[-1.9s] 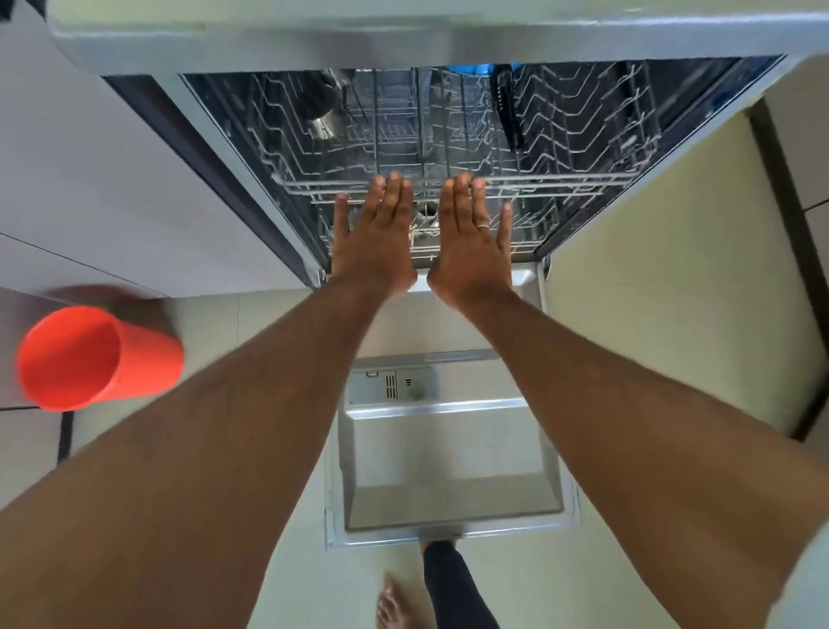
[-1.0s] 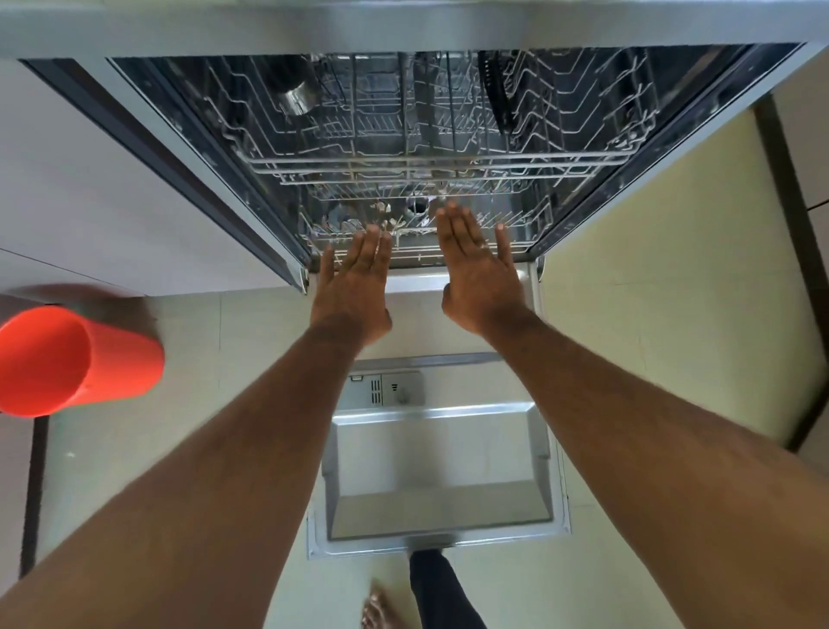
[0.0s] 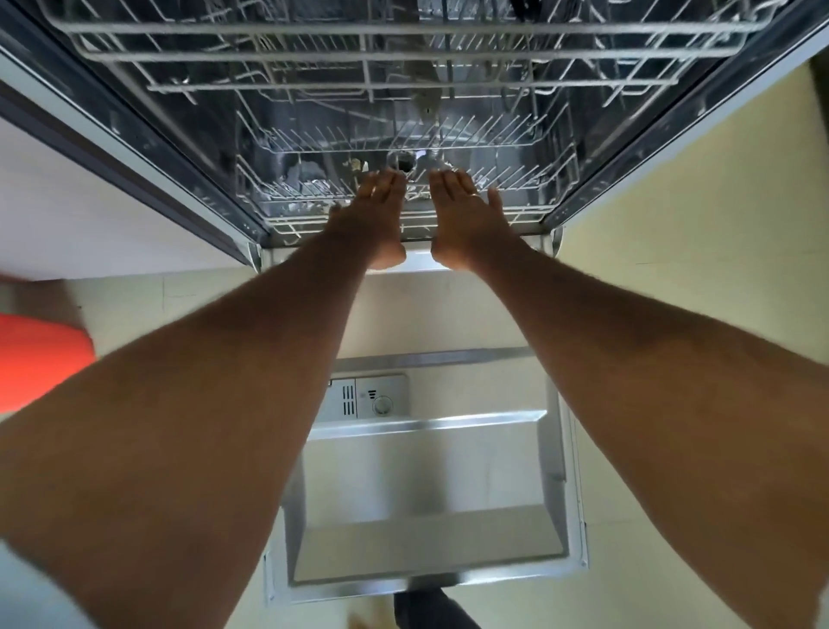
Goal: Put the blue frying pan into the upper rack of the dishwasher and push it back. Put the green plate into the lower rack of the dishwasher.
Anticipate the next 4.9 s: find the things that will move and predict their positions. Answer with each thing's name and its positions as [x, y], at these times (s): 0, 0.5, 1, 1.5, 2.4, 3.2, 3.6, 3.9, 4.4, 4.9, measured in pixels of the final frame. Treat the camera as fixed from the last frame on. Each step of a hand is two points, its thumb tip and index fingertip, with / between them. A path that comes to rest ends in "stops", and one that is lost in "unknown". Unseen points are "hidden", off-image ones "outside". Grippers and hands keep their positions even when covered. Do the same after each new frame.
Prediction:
lower dishwasher wire rack: [408, 169] [413, 193] [420, 293] [426, 430] [422, 556] hidden hidden hidden hidden hidden
left hand: [392, 252]/[395, 169] [397, 314]/[401, 238] [396, 432]/[406, 363] [394, 569]/[414, 487] outside/[419, 574] outside unknown
right hand: [444, 239]/[439, 165] [444, 304]/[446, 236] [453, 428]/[451, 366] [460, 552]/[459, 481] outside/[464, 566] outside/[393, 600] unknown

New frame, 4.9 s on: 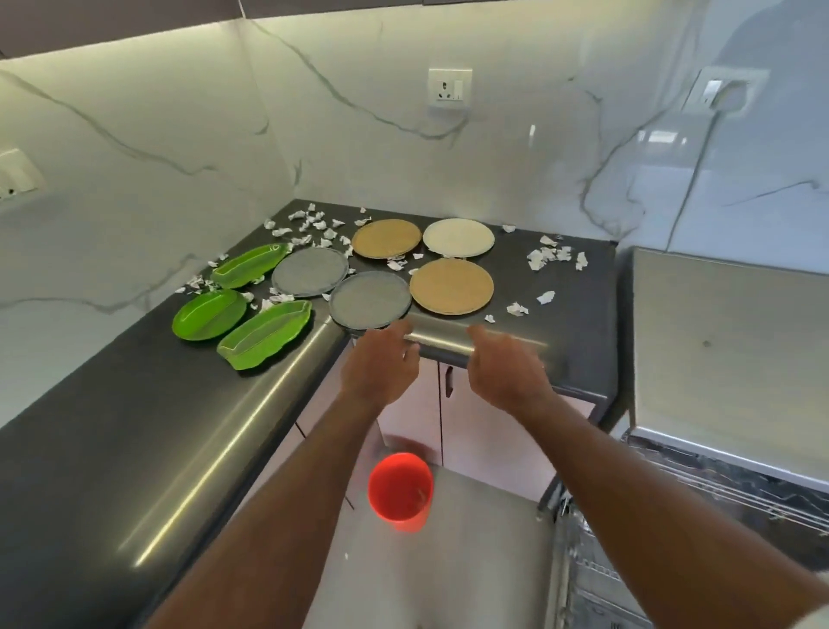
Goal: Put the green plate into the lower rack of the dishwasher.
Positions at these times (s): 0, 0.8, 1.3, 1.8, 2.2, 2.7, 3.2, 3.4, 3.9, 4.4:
green leaf-shaped plate: [264, 335] [264, 335] [264, 335] [264, 335] [266, 334] [269, 337] [271, 336] [266, 326] [267, 322] [282, 306]
left hand: [416, 344]/[412, 331] [300, 323]/[296, 318] [274, 309]/[270, 305] [231, 327]/[224, 323] [215, 329]/[205, 331] [220, 333]/[216, 334] [236, 328]/[234, 332] [236, 315]/[238, 321] [253, 304]/[253, 300] [204, 320]/[198, 333]
right hand: [485, 352]/[475, 338] [344, 307]/[340, 300] [329, 291]/[324, 287] [298, 300]/[297, 293] [294, 310]/[295, 306] [297, 316]/[301, 314] [292, 314]/[298, 311] [278, 296]/[286, 308] [258, 280]/[266, 298] [277, 280]/[280, 292]

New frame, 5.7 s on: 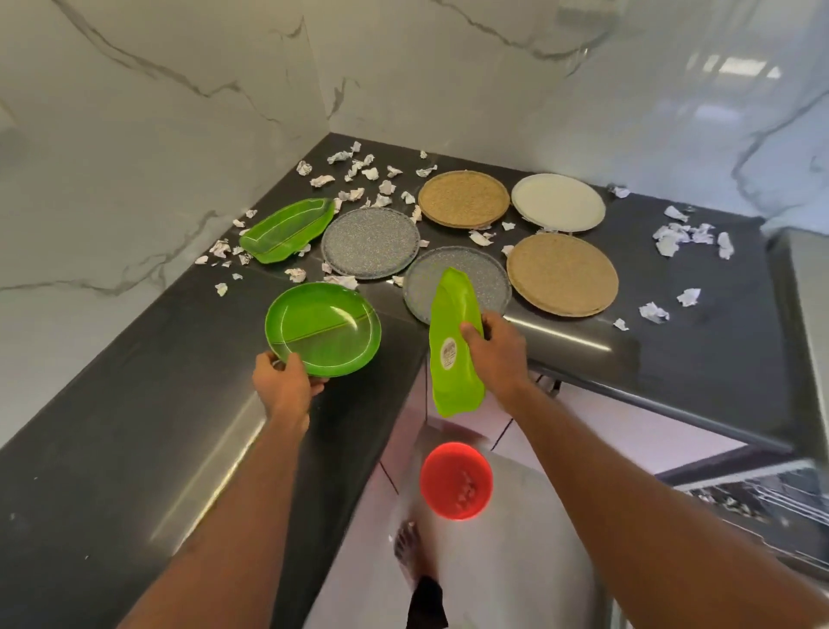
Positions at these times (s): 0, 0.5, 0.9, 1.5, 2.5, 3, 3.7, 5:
green leaf-shaped plate: [456, 342] [667, 514] outside outside outside outside outside outside
round green plate: [323, 329] [547, 475] [705, 620] outside outside outside outside outside
left hand: [297, 361]/[292, 354] [526, 515]/[526, 505] outside outside outside outside outside outside
right hand: [466, 325]/[471, 336] [738, 534]/[750, 554] outside outside outside outside outside outside

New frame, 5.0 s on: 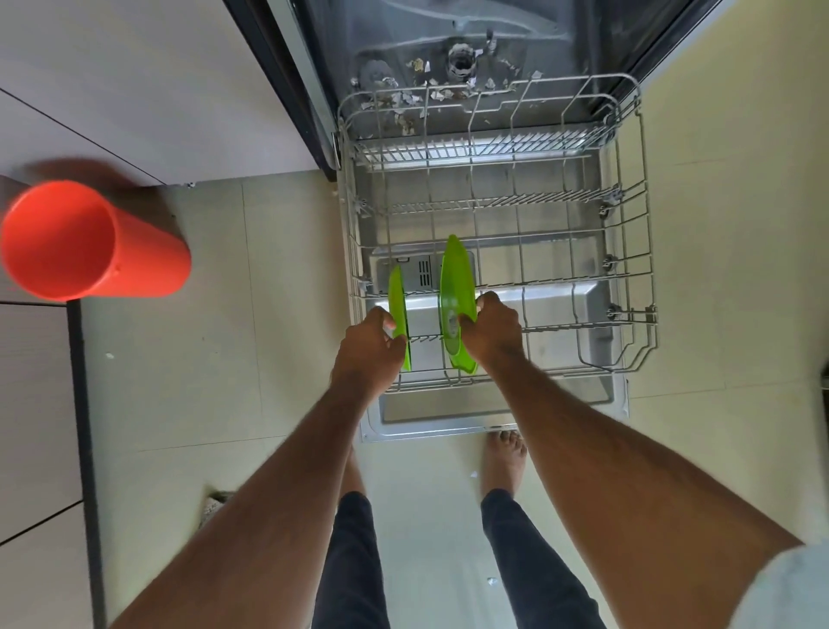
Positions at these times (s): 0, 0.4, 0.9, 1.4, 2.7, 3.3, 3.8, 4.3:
left hand: [399, 336]/[396, 328] [349, 291]/[351, 288] outside unknown
right hand: [461, 314]/[478, 303] [451, 268]/[455, 245] outside unknown

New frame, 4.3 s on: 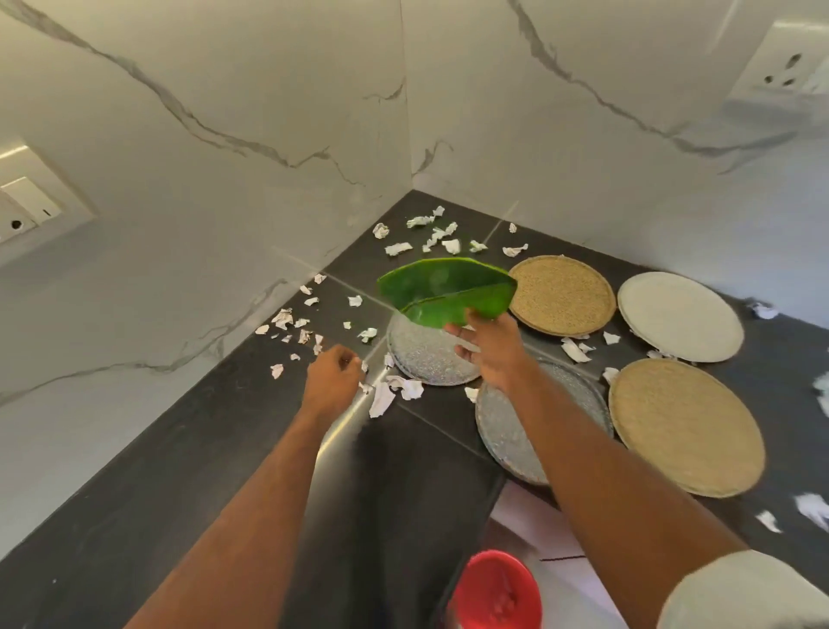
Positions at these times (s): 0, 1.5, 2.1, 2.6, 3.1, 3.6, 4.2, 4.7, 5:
green leaf-shaped divided plate: [447, 291] outside outside outside outside outside outside outside outside
left hand: [353, 362]/[356, 368] outside outside outside outside outside outside outside outside
right hand: [460, 312]/[460, 304] outside outside outside outside outside outside outside outside

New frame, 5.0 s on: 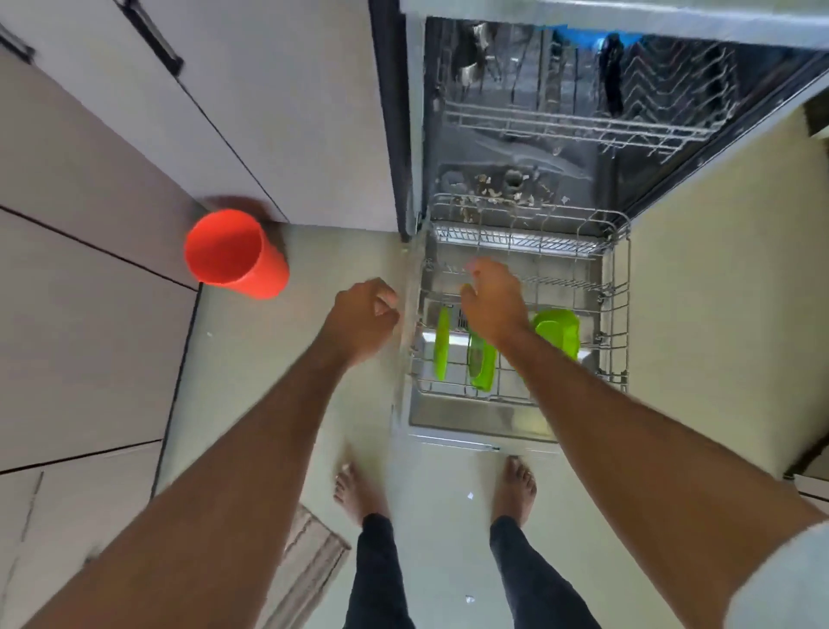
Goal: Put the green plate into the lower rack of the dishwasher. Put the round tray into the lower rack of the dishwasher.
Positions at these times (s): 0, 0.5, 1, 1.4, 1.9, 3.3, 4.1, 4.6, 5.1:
gray speckled round tray: outside outside outside outside outside outside outside outside [180, 268]
tan speckled round tray: outside outside outside outside outside outside outside [85, 50] [353, 272]
left hand: [399, 314]/[401, 309] outside outside outside outside outside outside outside [93, 277]/[94, 277]
right hand: [472, 291]/[467, 280] [131, 57]/[124, 63] outside outside outside outside outside [95, 12]/[109, 12] [389, 248]/[395, 240]

